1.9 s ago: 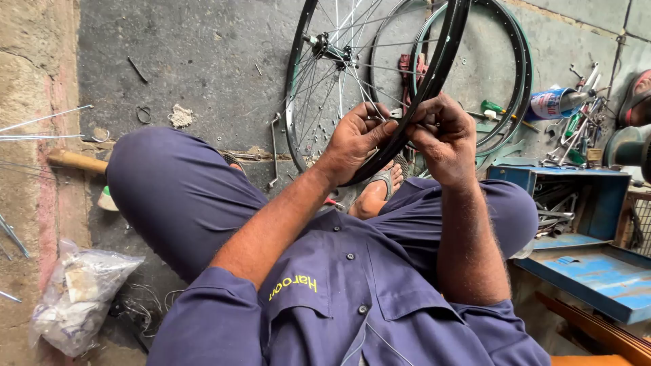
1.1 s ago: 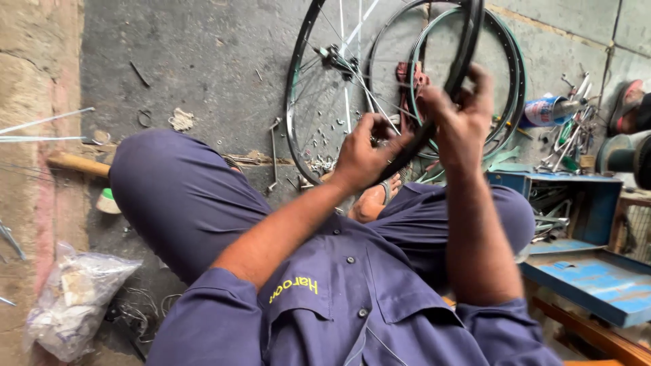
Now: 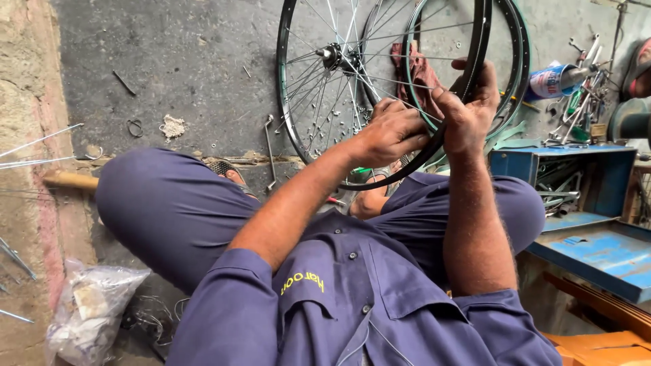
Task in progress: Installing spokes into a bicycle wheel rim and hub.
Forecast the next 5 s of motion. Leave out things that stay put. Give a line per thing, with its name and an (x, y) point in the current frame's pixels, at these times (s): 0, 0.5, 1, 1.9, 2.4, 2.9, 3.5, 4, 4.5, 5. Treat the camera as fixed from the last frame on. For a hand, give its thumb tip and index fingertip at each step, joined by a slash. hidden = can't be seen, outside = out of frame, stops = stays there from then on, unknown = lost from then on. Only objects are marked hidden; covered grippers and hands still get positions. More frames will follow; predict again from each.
black spoked bicycle wheel: (354, 63) (352, 63) (354, 61) (353, 54) (350, 51) (351, 46) (350, 48) (348, 50) (347, 49) (352, 56)
left hand: (426, 142)/(433, 134) (425, 140)/(432, 133) (323, 86)/(307, 70) (328, 107)/(324, 100) (374, 126)/(365, 114) (392, 118)/(387, 110) (393, 114)/(389, 109) (390, 111)/(384, 106) (389, 112)/(386, 106) (397, 119)/(390, 105)
right hand: (437, 90)/(456, 68) (435, 92)/(453, 68) (443, 76)/(458, 47) (443, 65)/(460, 34) (437, 47)/(451, 25) (437, 99)/(428, 83) (429, 137)/(427, 140) (407, 139)/(412, 130) (405, 125)/(422, 114) (429, 95)/(433, 90)

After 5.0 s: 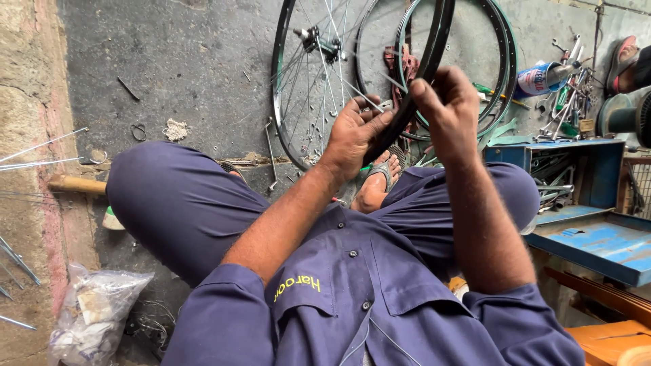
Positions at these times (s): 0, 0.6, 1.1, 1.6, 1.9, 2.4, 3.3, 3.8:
left hand: (386, 113)/(379, 99) (394, 133)/(405, 122) (406, 130)/(414, 125) (408, 125)/(413, 123) (409, 125)/(413, 123) (409, 123)/(414, 122) (406, 126)/(408, 126) (350, 104)/(335, 101)
right hand: (416, 86)/(420, 81) (416, 61)/(429, 56) (420, 63)/(432, 55) (420, 63)/(432, 54) (422, 62)/(432, 53) (422, 62)/(431, 53) (418, 58)/(428, 52) (415, 54)/(426, 47)

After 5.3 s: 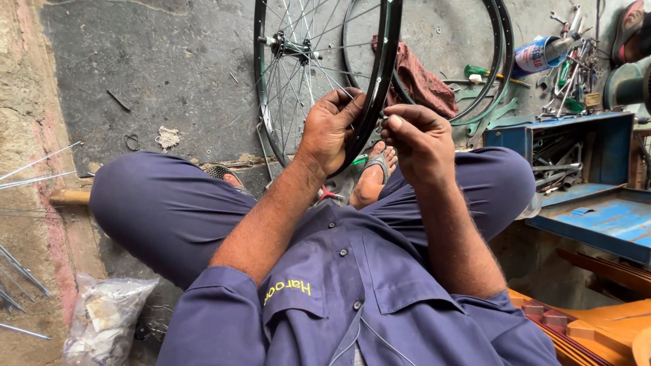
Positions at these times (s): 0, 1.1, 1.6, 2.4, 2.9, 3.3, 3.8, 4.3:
black spoked bicycle wheel: (310, 53) (305, 56) (298, 56) (320, 62) (311, 63) (314, 63) (312, 62) (310, 67)
left hand: (358, 97)/(361, 96) (359, 99)/(360, 100) (358, 102)/(361, 98) (377, 126)/(376, 111) (371, 122)/(370, 110) (376, 126)/(373, 114) (373, 123)/(371, 112) (374, 124)/(369, 118)
right hand: (395, 119)/(392, 110) (371, 122)/(372, 113) (378, 107)/(385, 81) (406, 38)/(404, 42) (402, 37)/(401, 45) (404, 41)/(402, 44) (403, 39)/(402, 45) (396, 42)/(397, 46)

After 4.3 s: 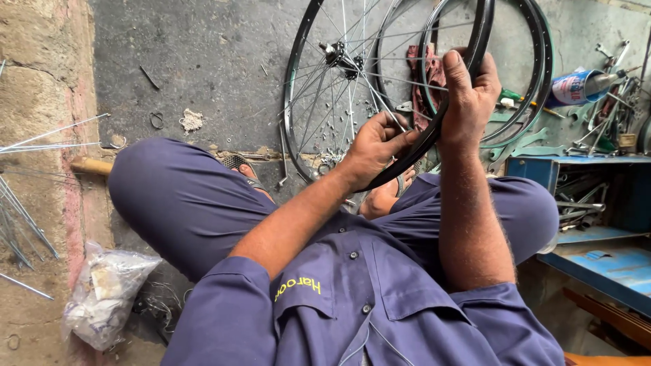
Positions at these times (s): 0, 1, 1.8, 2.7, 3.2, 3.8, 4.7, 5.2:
black spoked bicycle wheel: (359, 67) (360, 64) (367, 51) (353, 42) (351, 42) (348, 45) (342, 53) (344, 51)
left hand: (411, 134)/(407, 127) (348, 102)/(347, 103) (375, 123)/(371, 117) (388, 103)/(382, 96) stops
right hand: (454, 56)/(452, 61) (449, 56)/(451, 58) (462, 12)/(464, 25) (421, 133)/(412, 129) (427, 138)/(424, 140) (404, 127)/(407, 120) (396, 125)/(411, 111) (405, 122)/(407, 118)

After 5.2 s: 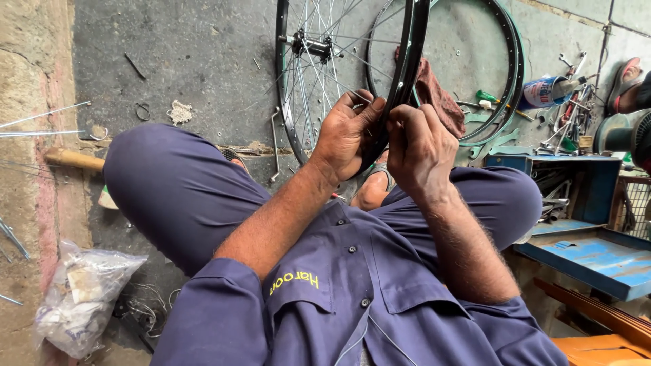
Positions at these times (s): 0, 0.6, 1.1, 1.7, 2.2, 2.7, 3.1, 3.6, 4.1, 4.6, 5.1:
black spoked bicycle wheel: (331, 50) (389, 34) (370, 37) (364, 42) (361, 42) (362, 40) (368, 40) (366, 38) (372, 41) (379, 40) (373, 39)
left hand: (375, 101)/(372, 97) (381, 94)/(361, 96) (378, 132)/(383, 121) (391, 126)/(398, 122) (389, 133)/(391, 129) (390, 134)/(393, 125) (399, 143)/(400, 132) (394, 133)/(399, 131) (396, 133)/(401, 129) (406, 132)/(415, 118) (393, 121)/(396, 115)
right hand: (394, 121)/(396, 117) (403, 116)/(417, 88) (395, 136)/(401, 105) (401, 141)/(405, 102) (388, 101)/(409, 77) (395, 98)/(415, 77) (403, 95)/(419, 79) (404, 94)/(418, 82) (406, 90)/(419, 94) (410, 88)/(422, 91) (409, 75)/(419, 81)

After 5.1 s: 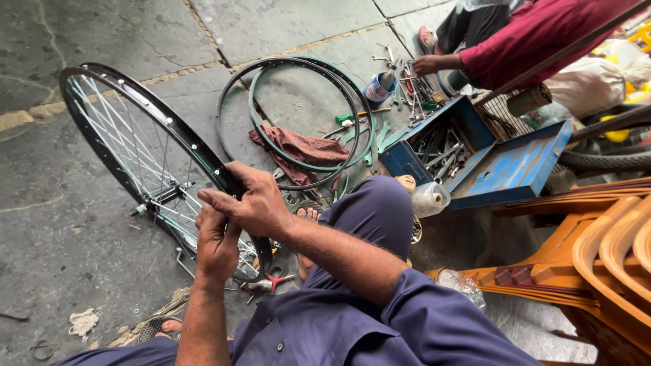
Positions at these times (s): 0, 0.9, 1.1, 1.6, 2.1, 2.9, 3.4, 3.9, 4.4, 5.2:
black spoked bicycle wheel: (165, 186) (155, 180) (158, 175) (180, 181) (178, 187) (155, 209) (172, 195) (175, 193) (187, 192) (178, 193)
left hand: (243, 215)/(242, 208) (227, 215)/(223, 214) (235, 216)/(237, 214) (233, 213)/(230, 208) (233, 217)/(230, 211) (224, 216)/(223, 212) (232, 218)/(230, 213) (233, 218)/(230, 211) (240, 221)/(237, 212) (252, 221)/(247, 204)
right hand: (203, 196)/(223, 187) (180, 173)/(205, 165) (182, 153)/(198, 156) (257, 202)/(252, 197) (275, 199)/(269, 197) (253, 226)/(248, 219) (247, 230)/(243, 221) (249, 224)/(254, 207) (242, 201)/(242, 176) (230, 178)/(222, 167)

